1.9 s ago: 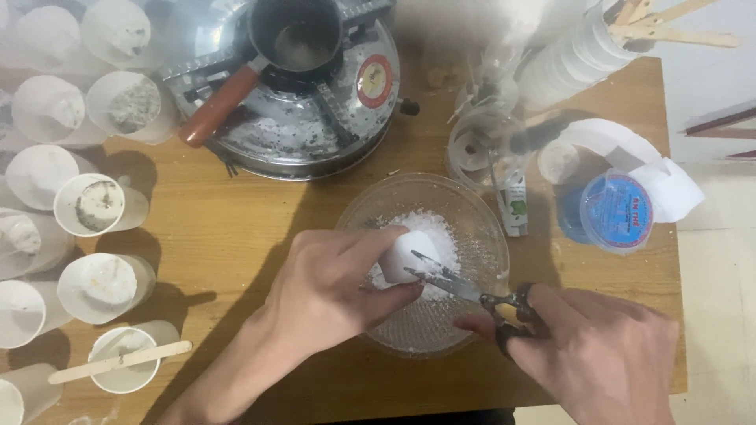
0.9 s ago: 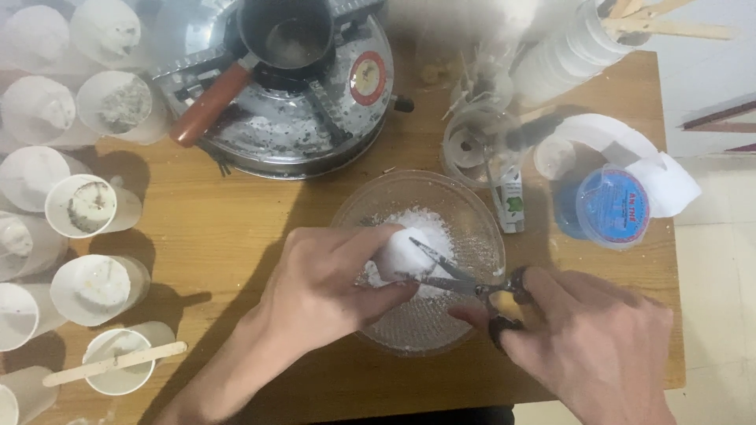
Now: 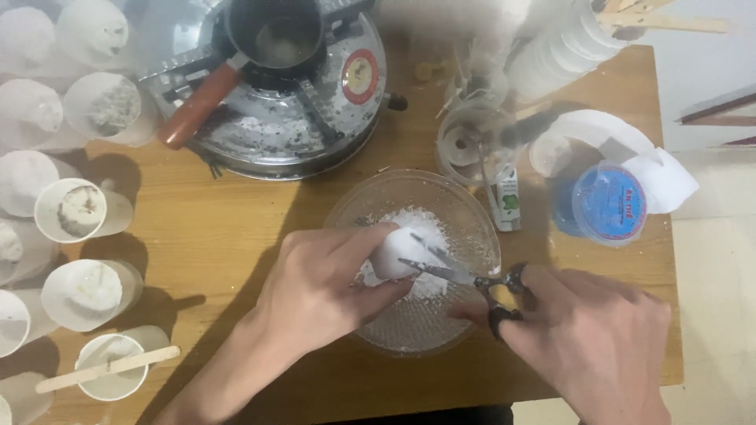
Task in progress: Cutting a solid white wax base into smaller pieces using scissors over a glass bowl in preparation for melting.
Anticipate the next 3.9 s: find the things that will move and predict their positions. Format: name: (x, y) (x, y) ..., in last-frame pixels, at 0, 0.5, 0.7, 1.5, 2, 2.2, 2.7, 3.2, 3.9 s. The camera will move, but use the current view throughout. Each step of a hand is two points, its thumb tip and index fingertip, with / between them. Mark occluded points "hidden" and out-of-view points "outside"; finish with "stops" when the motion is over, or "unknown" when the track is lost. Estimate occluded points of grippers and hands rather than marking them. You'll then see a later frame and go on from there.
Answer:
white wax block: (399, 253) (398, 252) (399, 250) (406, 253) (416, 262) (416, 266) (403, 253) stops
left hand: (413, 276)/(399, 236) (411, 275)/(394, 237) (409, 273)/(395, 234) (419, 283)/(409, 237) (427, 287)/(416, 250) (428, 292)/(412, 263) (415, 277)/(402, 241) (415, 280)/(393, 262) (408, 274)/(387, 260)
right hand: (456, 298)/(548, 316) (461, 305)/(545, 325) (454, 311)/(544, 312) (453, 301)/(542, 306) (449, 310)/(534, 293) (450, 323)/(533, 302) (452, 301)/(542, 313) (455, 302)/(544, 309) (457, 301)/(545, 316)

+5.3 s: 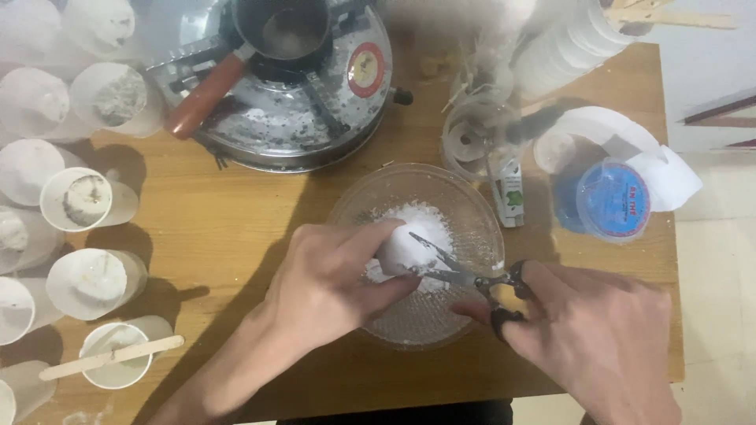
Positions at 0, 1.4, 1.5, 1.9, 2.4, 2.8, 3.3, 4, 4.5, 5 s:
white wax block: (406, 247) (403, 244) (401, 242) (410, 248) (403, 241) (409, 248) (411, 253) (404, 240) (400, 236) (424, 247)
black-handled scissors: (480, 281) (479, 280) (479, 279) (478, 276) (479, 274) (478, 280) (477, 279) (495, 281) (505, 254) (512, 241)
left hand: (420, 271)/(404, 248) (409, 270)/(402, 232) (408, 266)/(385, 272) (420, 274)/(398, 266) (417, 263)/(388, 264) (415, 269)/(385, 271) (417, 273)/(396, 264) (413, 256)/(403, 217) (417, 271)/(399, 216) (432, 281)/(431, 233)
right hand: (459, 299)/(551, 315) (457, 297)/(545, 309) (455, 297)/(549, 314) (454, 301)/(539, 296) (458, 289)/(540, 301) (456, 303)/(540, 308) (452, 308)/(535, 299) (508, 283)/(552, 304) (567, 223)/(591, 254) (481, 246)/(569, 234)

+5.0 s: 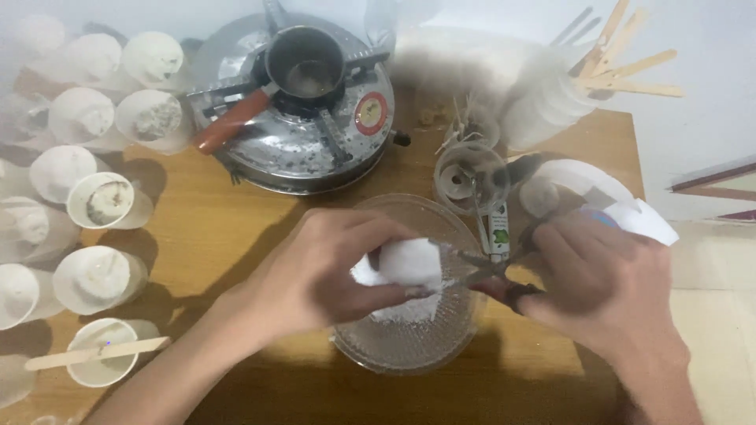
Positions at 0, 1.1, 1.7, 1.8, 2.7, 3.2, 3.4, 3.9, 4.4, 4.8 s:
black-handled scissors: (494, 269) (483, 280) (488, 285) (489, 284) (484, 287) (482, 285) (484, 287) (486, 285) (491, 287) (493, 288)
left hand: (416, 296)/(417, 250) (406, 297)/(401, 254) (409, 295)/(410, 246) (411, 293)/(408, 244) (420, 292)/(410, 272) (412, 299)/(415, 250) (423, 296)/(414, 266) (407, 296)/(408, 262) (408, 278)/(407, 246) (403, 264)/(408, 238)
right hand: (466, 272)/(547, 265) (480, 270)/(546, 297) (456, 287)/(552, 306) (459, 289)/(563, 313) (467, 284)/(554, 311) (447, 290)/(536, 287) (466, 285)/(550, 306) (459, 285)/(536, 286) (467, 289)/(560, 311) (457, 298)/(559, 304)

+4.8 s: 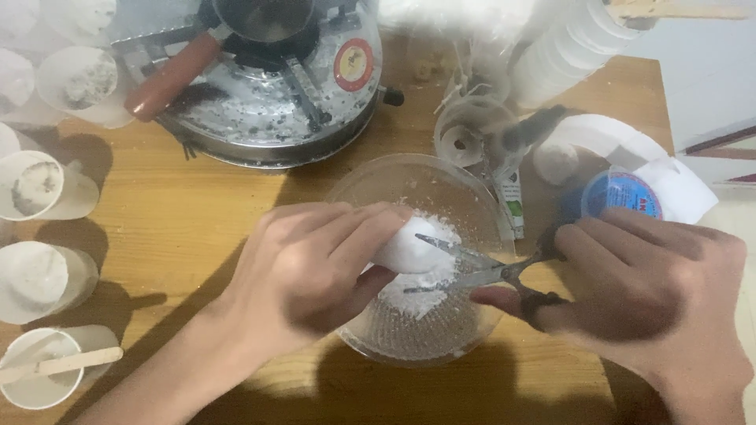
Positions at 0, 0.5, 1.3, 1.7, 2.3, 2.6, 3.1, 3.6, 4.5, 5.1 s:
black-handled scissors: (508, 272) (504, 273) (500, 271) (506, 267) (501, 264) (501, 266) (494, 270) (496, 264) (497, 258) (498, 265)
left hand: (396, 248)/(401, 215) (410, 257)/(399, 219) (418, 259)/(398, 237) (425, 276)/(407, 229) (432, 270)/(411, 212) (424, 283)/(417, 214) (421, 291)/(418, 222) (423, 288)/(422, 235) (429, 291)/(423, 252) (423, 291)/(416, 236)
right hand: (464, 286)/(592, 289) (467, 283)/(594, 300) (477, 276)/(595, 302) (465, 276)/(567, 275) (466, 274)/(557, 264) (467, 278)/(554, 278) (451, 285)/(553, 267) (469, 265)/(565, 280) (473, 259)/(578, 290) (469, 272)/(574, 291)

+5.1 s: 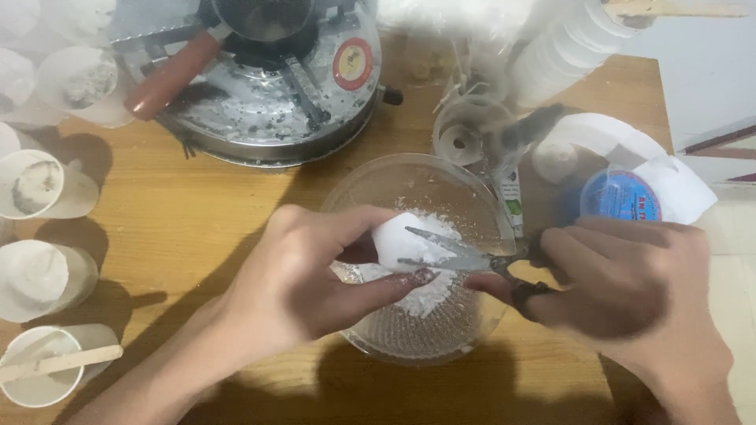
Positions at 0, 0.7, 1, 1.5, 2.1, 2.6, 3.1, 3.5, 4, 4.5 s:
white wax block: (404, 242) (409, 248) (413, 255) (414, 257) (411, 261) (410, 254) (409, 248) (401, 238) (400, 238) (406, 254)
left hand: (421, 287)/(414, 233) (418, 285)/(417, 231) (422, 295)/(419, 240) (426, 295)/(424, 249) (419, 300)/(408, 236) (416, 284)/(409, 234) (413, 289)/(411, 219) (407, 271)/(407, 222) (405, 272)/(408, 219) (422, 288)/(409, 229)
right hand: (468, 269)/(572, 288) (470, 256)/(565, 284) (450, 278)/(550, 266) (450, 277)/(534, 261) (449, 273)/(555, 268) (453, 262)/(551, 267) (449, 261)/(559, 271) (461, 259)/(584, 275) (561, 213)/(587, 277) (453, 261)/(559, 269)

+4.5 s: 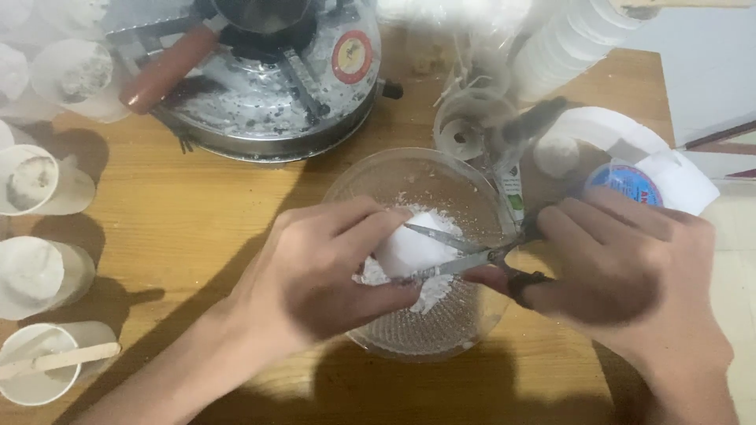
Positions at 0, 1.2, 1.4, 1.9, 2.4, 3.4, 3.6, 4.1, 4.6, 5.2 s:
white wax block: (408, 249) (417, 261) (411, 250) (412, 249) (413, 241) (412, 238) (415, 243) stops
black-handled scissors: (494, 254) (502, 257) (504, 256) (502, 252) (502, 250) (503, 250) (512, 252) (508, 252) stops
left hand: (424, 283)/(410, 223) (423, 311)/(410, 253) (422, 297)/(384, 277) (428, 301)/(422, 238) (425, 291)/(418, 232) (411, 275)/(416, 213) (414, 263)/(406, 211) (395, 238)/(406, 220) (405, 237)/(405, 217) (405, 237)/(403, 212)
right hand: (455, 257)/(562, 264) (463, 255)/(570, 257) (500, 237)/(596, 276) (463, 260)/(570, 265) (455, 255)/(563, 247) (585, 230)/(607, 275) (463, 269)/(577, 256) (486, 246)/(603, 278) (567, 217)/(614, 275) (583, 219)/(615, 269)

